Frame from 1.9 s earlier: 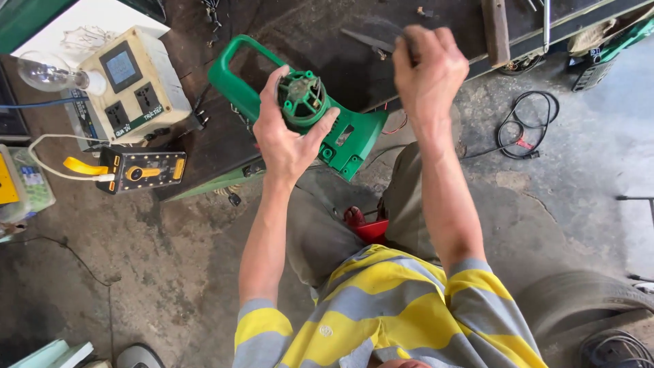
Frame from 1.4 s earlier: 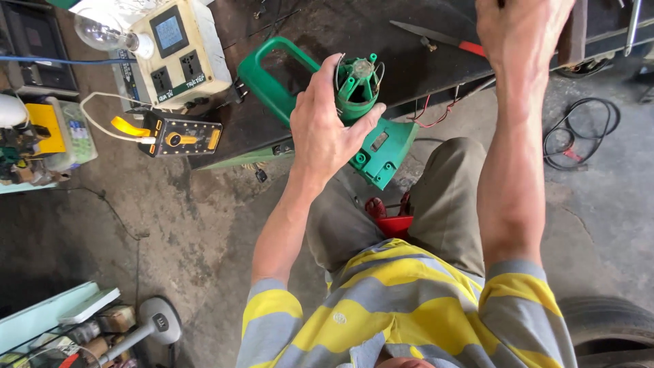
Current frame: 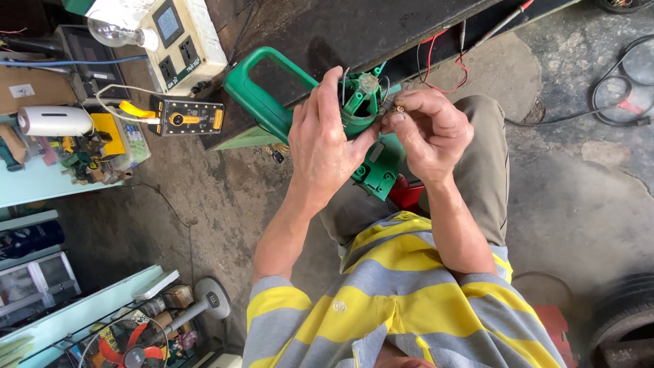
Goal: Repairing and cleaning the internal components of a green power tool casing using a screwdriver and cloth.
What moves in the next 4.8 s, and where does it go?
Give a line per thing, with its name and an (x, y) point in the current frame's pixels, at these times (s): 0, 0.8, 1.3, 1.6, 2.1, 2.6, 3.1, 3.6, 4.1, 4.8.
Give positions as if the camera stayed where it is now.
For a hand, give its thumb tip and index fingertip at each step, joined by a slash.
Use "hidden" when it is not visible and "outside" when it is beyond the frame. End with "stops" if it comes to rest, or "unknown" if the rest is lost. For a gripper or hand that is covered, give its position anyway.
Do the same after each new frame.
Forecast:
green power tool casing: (342, 114) (351, 116) (358, 116) (360, 118) (360, 118) (363, 117) (362, 118) (361, 117) (328, 181) (326, 235)
small carbon brush with spring: (396, 110) (392, 116) (393, 116) (395, 114) (394, 114) (395, 110) (392, 109) (392, 109) (382, 138) (340, 194)
left hand: (378, 124)/(337, 72) (384, 122)/(344, 73) (385, 125)/(350, 72) (387, 123)/(348, 73) (385, 124)/(347, 74) (384, 125)/(350, 74) (381, 125)/(347, 75) (380, 120)/(345, 74) (328, 200)/(336, 134) (305, 249)/(344, 163)
right hand: (395, 112)/(400, 107) (402, 111)/(403, 111) (403, 112)/(401, 111) (396, 122)/(408, 104) (395, 118)/(400, 115) (399, 116)/(399, 106) (397, 114)/(398, 105) (399, 115)/(398, 107) (388, 142)/(387, 137) (348, 186)/(345, 189)

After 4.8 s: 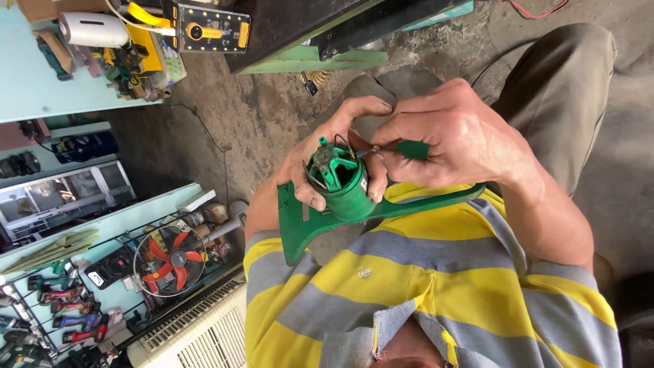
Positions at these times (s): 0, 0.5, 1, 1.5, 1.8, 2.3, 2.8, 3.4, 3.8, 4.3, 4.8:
small carbon brush with spring: (372, 149) (378, 157) (381, 163) (382, 162) (383, 164) (388, 165) (387, 170) (386, 168) (386, 169) (387, 166) (385, 162)
left hand: (325, 205)/(384, 110) (333, 209)/(394, 118) (337, 215)/(398, 125) (340, 214)/(398, 125) (341, 213)/(397, 124) (338, 216)/(396, 129) (343, 215)/(400, 128) (345, 215)/(400, 127) (347, 214)/(401, 128) (345, 211)/(398, 126) (350, 210)/(403, 123)
right hand: (384, 141)/(380, 144) (391, 150)/(384, 151) (387, 158)/(388, 158) (385, 158)/(390, 155) (385, 161)/(392, 157) (389, 162)/(395, 157) (388, 169)/(392, 165) (389, 163)/(388, 163) (390, 166)/(389, 166) (381, 171)/(380, 164) (382, 165)/(379, 157)

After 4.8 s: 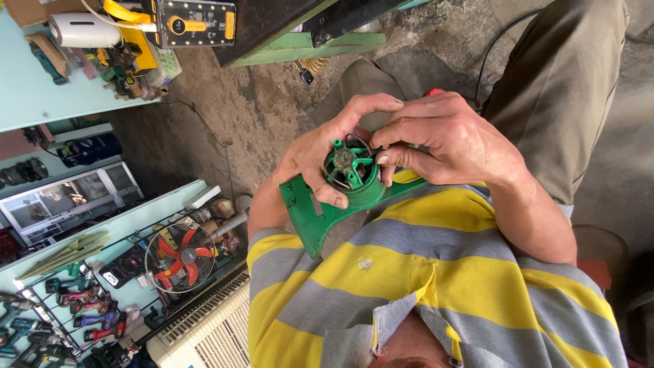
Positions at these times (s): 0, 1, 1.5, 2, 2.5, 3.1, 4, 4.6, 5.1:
green power tool casing: (356, 184) (355, 182) (354, 180) (355, 175) (342, 160) outside outside outside (315, 53)
small carbon brush with spring: (380, 149) (379, 139) (372, 138) (373, 132) (452, 66) outside hidden hidden hidden
left hand: (347, 202)/(398, 106) (344, 193)/(394, 96) (344, 189)/(393, 92) (341, 182)/(392, 86) (314, 186)/(348, 68) outside outside outside (241, 6)/outside
right hand: (377, 153)/(373, 144) (384, 148)/(381, 131) (380, 143)/(372, 132) (379, 141)/(371, 133) (453, 68)/(457, 65) outside outside outside outside

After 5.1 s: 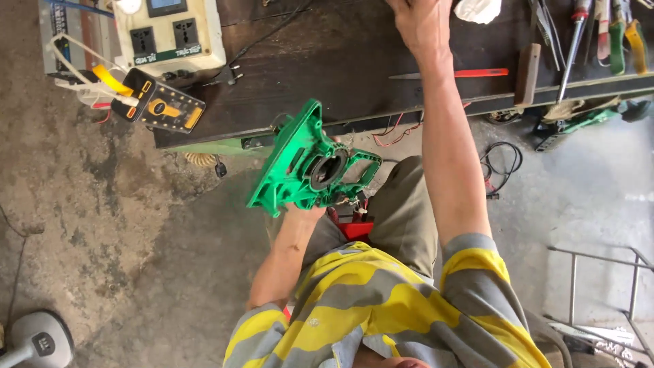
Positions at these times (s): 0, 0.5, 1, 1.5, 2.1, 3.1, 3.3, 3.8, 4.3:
green power tool casing: (315, 167) (364, 74) (386, 52) (383, 78) (386, 81) (333, 124) (333, 124) (333, 124) (391, 86)
red-handled file: (452, 74) (500, 63) (539, 43) (552, 51) (552, 51) hidden hidden hidden hidden
crumpled white cloth: (477, 10) (477, 10) (477, 10) (494, 63) (512, 125) (412, 175) (358, 206) (418, 185) (418, 80)
left hand: (285, 129)/(307, 107) (331, 63)/(355, 52) (342, 66)/(377, 41) (353, 67)/(388, 49) (350, 100)/(385, 89) (371, 122)/(384, 131) (373, 128)/(380, 140) (347, 138)/(353, 145) (338, 71)/(363, 66)
right hand: outside (490, 67)/(497, 62) (526, 42)/(544, 17) unknown

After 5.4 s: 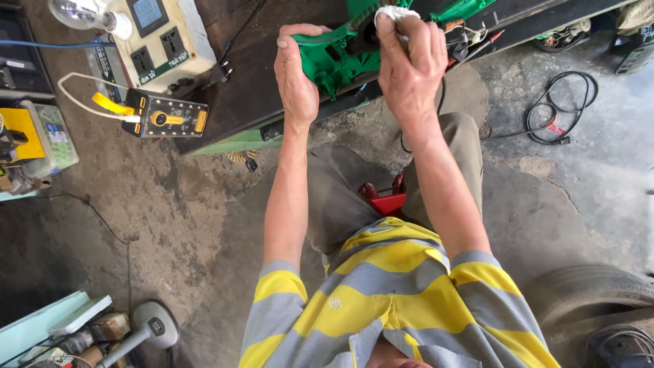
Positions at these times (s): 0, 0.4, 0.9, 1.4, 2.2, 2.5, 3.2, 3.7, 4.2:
green power tool casing: (366, 39) (366, 38) (367, 37) (366, 37) (358, 42) (368, 44) (379, 46) (381, 44) (386, 38)
crumpled white cloth: (396, 17) (408, 25) (388, 43) (331, 47) (369, 73) (333, 51) (334, 63) (333, 57) (342, 63)
left hand: (282, 46)/(321, 32) (282, 48)/(320, 32) (282, 50)/(320, 33) (280, 45)/(318, 33) (278, 43)/(317, 36) (284, 41)/(314, 24) (296, 51)/(306, 12) (292, 49)/(327, 38) (291, 47)/(328, 37)
right hand: (386, 29)/(382, 12) (397, 44)/(400, 33) (375, 59)/(376, 50) (334, 60)/(337, 57) (371, 86)/(373, 79) (324, 63)/(325, 55) (348, 75)/(342, 68) (329, 77)/(321, 70) (344, 74)/(334, 63)

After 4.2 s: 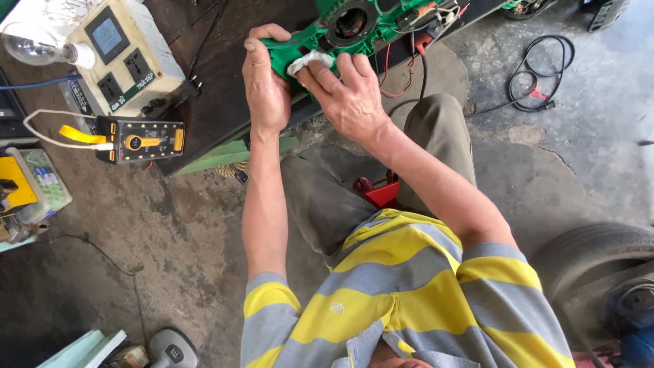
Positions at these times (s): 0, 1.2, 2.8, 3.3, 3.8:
green power tool casing: (345, 29) (356, 30) (326, 6) outside (337, 5)
crumpled white cloth: (310, 61) (328, 55) (413, 124) (325, 34) (472, 59)
left hand: (252, 52)/(290, 37) (260, 49)/(293, 33) outside (243, 37)/(256, 1) (250, 129)/(303, 152)
right hand: (314, 73)/(302, 63) (339, 67)/(327, 57) (418, 127)/(417, 119) (326, 51)/(321, 42) (487, 61)/(480, 53)

